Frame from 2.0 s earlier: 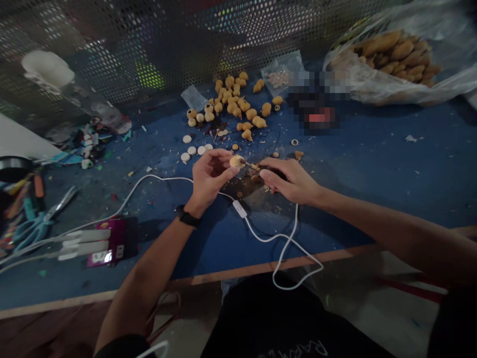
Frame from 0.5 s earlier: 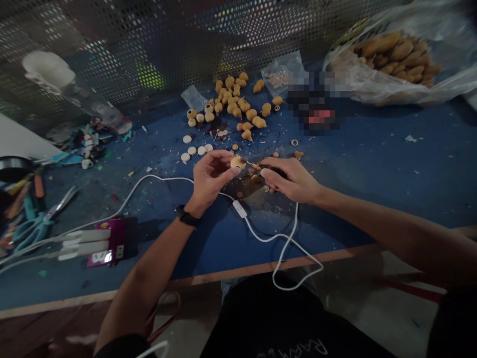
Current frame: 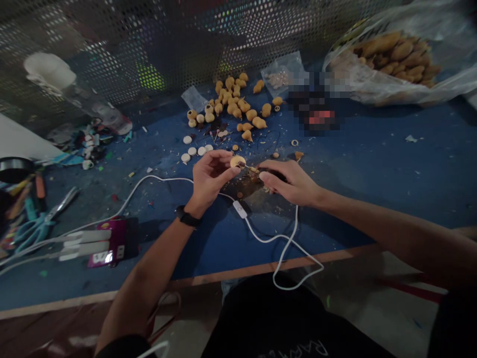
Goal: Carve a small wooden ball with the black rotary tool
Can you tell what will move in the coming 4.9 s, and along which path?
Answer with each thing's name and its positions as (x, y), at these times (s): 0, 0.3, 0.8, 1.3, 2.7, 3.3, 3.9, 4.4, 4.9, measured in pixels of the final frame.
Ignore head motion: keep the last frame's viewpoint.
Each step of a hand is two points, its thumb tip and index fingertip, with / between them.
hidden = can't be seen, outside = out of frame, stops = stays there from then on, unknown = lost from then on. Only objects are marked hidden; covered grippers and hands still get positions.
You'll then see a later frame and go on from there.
right hand: (258, 174)/(256, 178) (260, 171)/(256, 177) (260, 170)/(258, 177) (263, 164)/(264, 176) (259, 172)/(258, 179) (258, 174)/(258, 180) (260, 166)/(261, 177) (260, 170)/(259, 178) (259, 173)/(258, 179)

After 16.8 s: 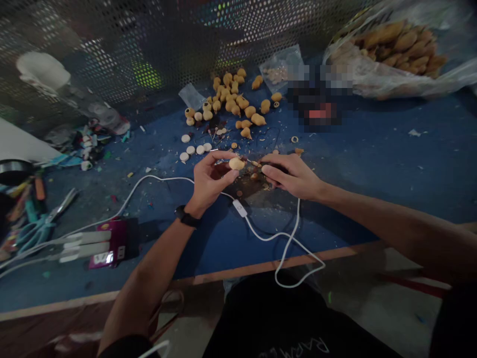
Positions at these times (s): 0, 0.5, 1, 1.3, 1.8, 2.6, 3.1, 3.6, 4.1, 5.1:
right hand: (259, 168)/(259, 176) (261, 169)/(261, 178) (260, 169)/(267, 181) (260, 170)/(262, 179) (259, 170)/(259, 177) (259, 171)/(261, 179) (259, 171)/(261, 180) (260, 167)/(260, 177) stops

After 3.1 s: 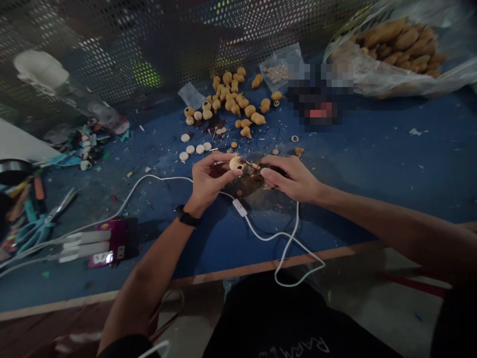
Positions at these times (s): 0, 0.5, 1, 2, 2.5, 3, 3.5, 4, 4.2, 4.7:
left hand: (244, 173)/(235, 159) (239, 168)/(237, 155) (236, 166)/(233, 152) (241, 168)/(237, 154) (242, 168)/(235, 156) (241, 168)/(235, 156) (240, 172)/(234, 156) (240, 172)/(230, 157) (241, 172)/(229, 157) (241, 172)/(227, 154)

